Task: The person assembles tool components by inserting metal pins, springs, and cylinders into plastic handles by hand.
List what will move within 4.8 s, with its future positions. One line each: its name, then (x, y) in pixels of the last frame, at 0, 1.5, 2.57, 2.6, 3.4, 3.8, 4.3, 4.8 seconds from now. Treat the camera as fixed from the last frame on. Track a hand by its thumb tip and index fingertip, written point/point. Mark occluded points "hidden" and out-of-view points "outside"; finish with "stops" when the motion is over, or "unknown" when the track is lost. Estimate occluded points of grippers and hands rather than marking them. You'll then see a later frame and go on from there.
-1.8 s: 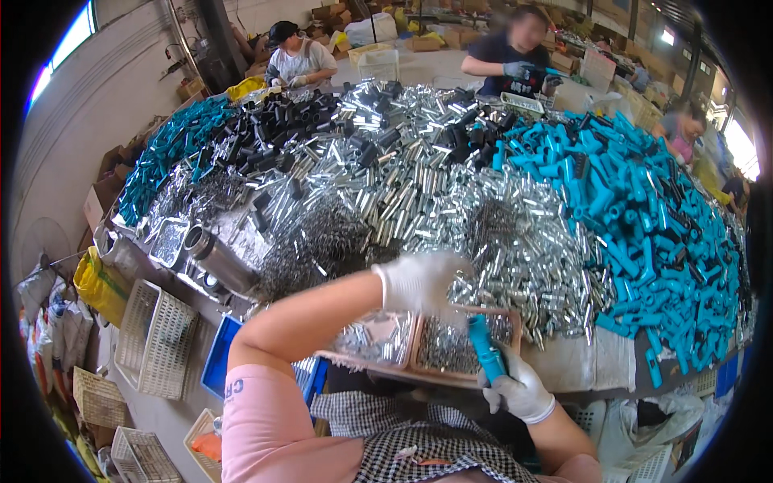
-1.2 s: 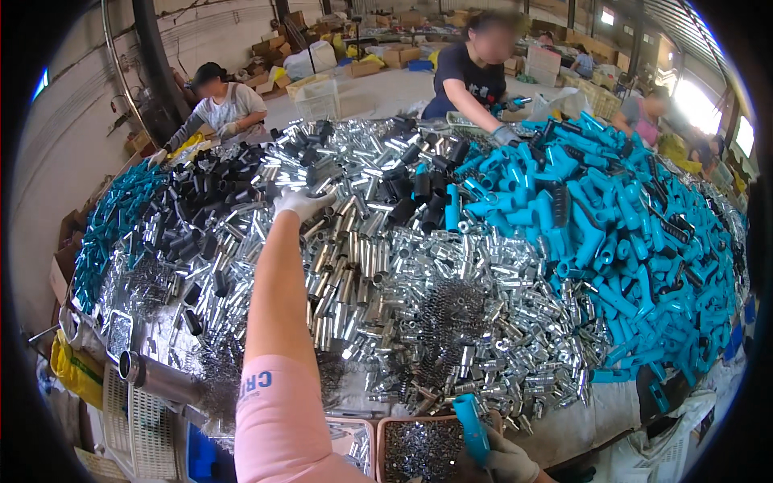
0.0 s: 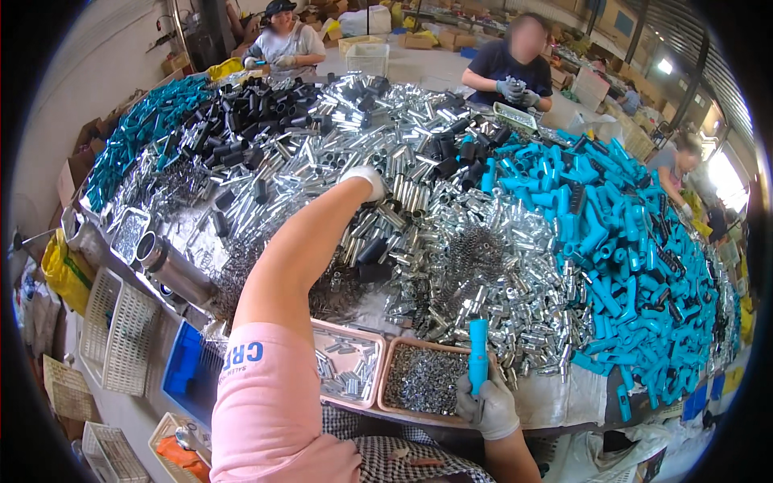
teal plastic handle with metal lever: (478, 355) (426, 454) (402, 452) (402, 451) (406, 446) (407, 455) (416, 460) (422, 465)
black plastic grip sleeve: hidden (405, 415) (409, 429) (409, 428) (425, 440) (428, 451) (437, 457) (444, 462)
left hand: (382, 198)/(369, 190) (418, 416)/(415, 386) (422, 437)/(426, 414) (421, 441)/(427, 419) (413, 463)/(409, 441) (410, 474)/(409, 450) (423, 480)/(420, 456) outside/(437, 471)
right hand: (481, 383)/(474, 359) (451, 477)/(412, 449) (392, 476)/(374, 466) (395, 477)/(380, 465) (445, 446)/(438, 424) (448, 458)/(443, 437) (451, 472)/(449, 442) (456, 472)/(455, 445)

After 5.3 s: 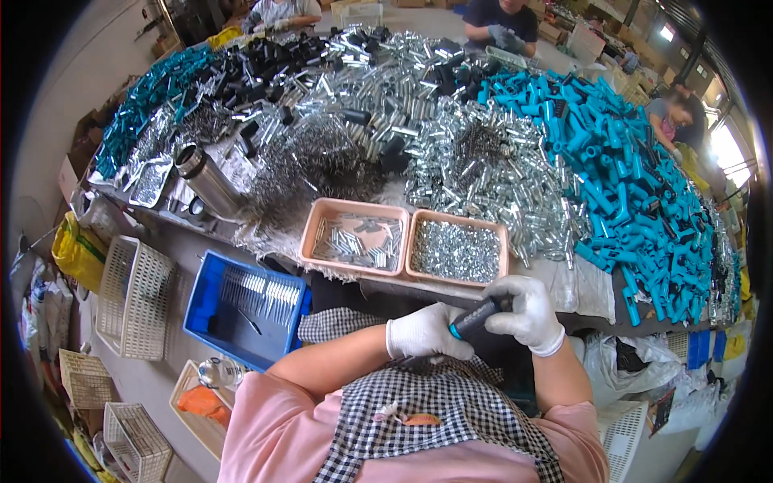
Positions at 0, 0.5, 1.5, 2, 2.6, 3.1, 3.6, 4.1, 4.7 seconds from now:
teal plastic handle with metal lever: (455, 330) (464, 316) (440, 307) (435, 305) (423, 296) (403, 275) (396, 281) (428, 301) (437, 319)
black plastic grip sleeve: (477, 316) (525, 279) (545, 268) (543, 265) hidden hidden hidden (546, 261) (546, 261)
black plastic grip sleeve: (394, 163) (394, 163) (394, 163) (394, 163) (394, 163) (394, 163) (399, 153) (453, 257) (455, 300)
left hand: (470, 357)/(466, 344) (469, 348)/(458, 339) (448, 338)/(446, 328) (442, 335)/(441, 325) (432, 324)/(427, 317) (417, 302)/(408, 299) (411, 307)/(402, 303) (439, 330)/(431, 321) (454, 346)/(449, 331)
right hand: (488, 326)/(485, 298) (538, 284)/(531, 260) (544, 278)/(554, 265) (543, 275)/(555, 259) (491, 214)/(500, 194) (423, 179)/(423, 159) (404, 153)/(401, 134) (465, 259)/(451, 238) (474, 299)/(458, 270)

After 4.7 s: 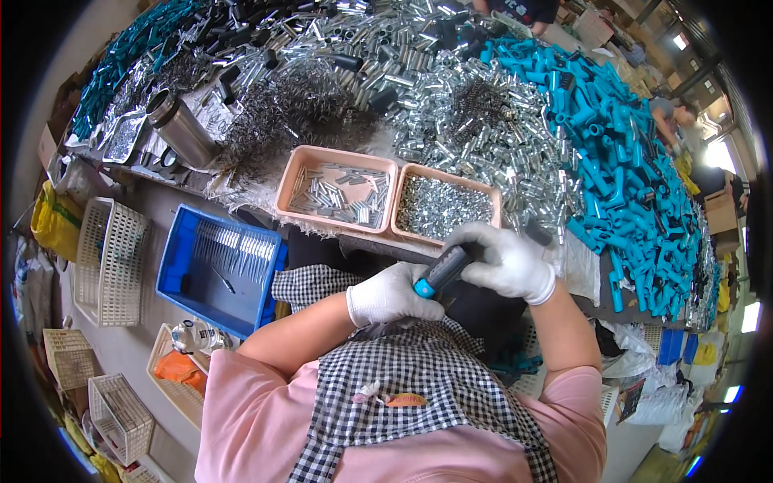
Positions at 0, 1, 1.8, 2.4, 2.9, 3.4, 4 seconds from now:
teal plastic handle with metal lever: (425, 287) (414, 307) (379, 282) (385, 273) (401, 280) (436, 292) (437, 280)
black plastic grip sleeve: (447, 268) (438, 271) (383, 256) (390, 247) (412, 276) (442, 290) (439, 276)
small metal insert: hidden hidden hidden (535, 117) (444, 274) hidden hidden
left hand: (443, 318)/(437, 301) (439, 279)/(437, 296) (388, 272)/(396, 283) (404, 270)/(399, 274) (410, 297)/(408, 273) (441, 312)/(440, 294) (447, 302)/(451, 287)
right hand: (467, 268)/(451, 235) (447, 284)/(435, 243) (500, 127)/(515, 120) (529, 115)/(528, 116) (451, 285)/(446, 274) (490, 301)/(492, 289) (603, 196)/(605, 187)

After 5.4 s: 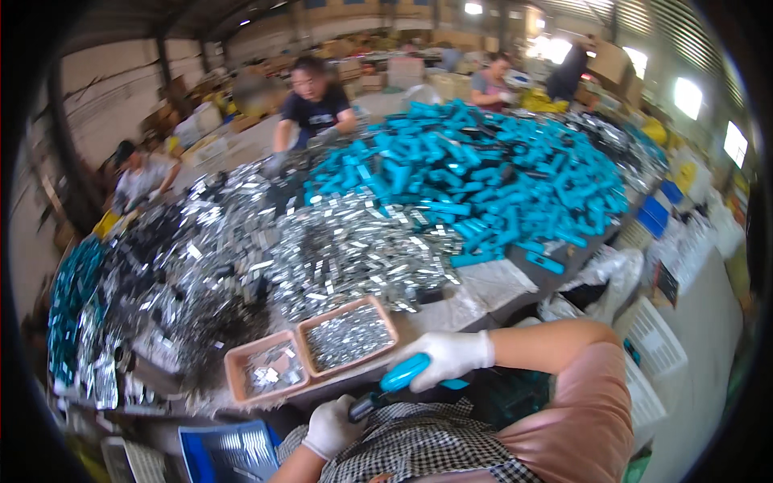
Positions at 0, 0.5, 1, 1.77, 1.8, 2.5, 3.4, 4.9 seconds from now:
teal plastic handle with metal lever: (356, 412) (371, 409) (353, 398) (330, 396) (343, 406) (327, 394) (299, 382) hidden
black plastic grip sleeve: (364, 406) (384, 401) (370, 392) (337, 391) (350, 402) (330, 390) (332, 388) hidden
teal angled plastic housing: (408, 371) (411, 391) (417, 388) (355, 369) (368, 382) (354, 363) (372, 391) hidden
left hand: (365, 418)/(354, 408) (374, 420)/(369, 407) (346, 405)/(344, 396) (339, 402)/(332, 392) (346, 411)/(339, 401) (343, 410)/(336, 402) (293, 386)/(274, 374) (370, 398)/(378, 385)
right hand: (414, 389)/(392, 373) (419, 398)/(395, 391) (389, 382)/(383, 386) (385, 344)/(363, 328) (384, 352)/(361, 335) (386, 345)/(359, 329) (377, 413)/(345, 376) (379, 386)/(361, 390)

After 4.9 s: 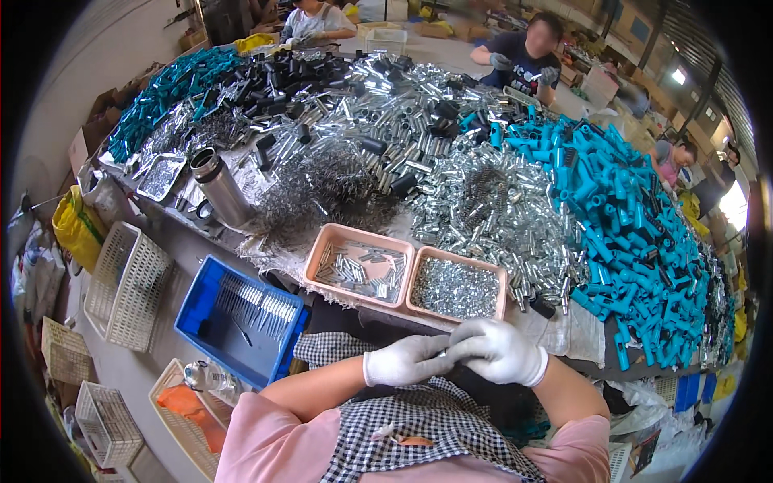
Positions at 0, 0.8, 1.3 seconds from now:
left hand: (449, 365)/(459, 354) (450, 388)/(447, 378) (451, 395)/(448, 381)
right hand: (468, 361)/(453, 356) (454, 382)/(473, 367) (455, 395)/(461, 369)

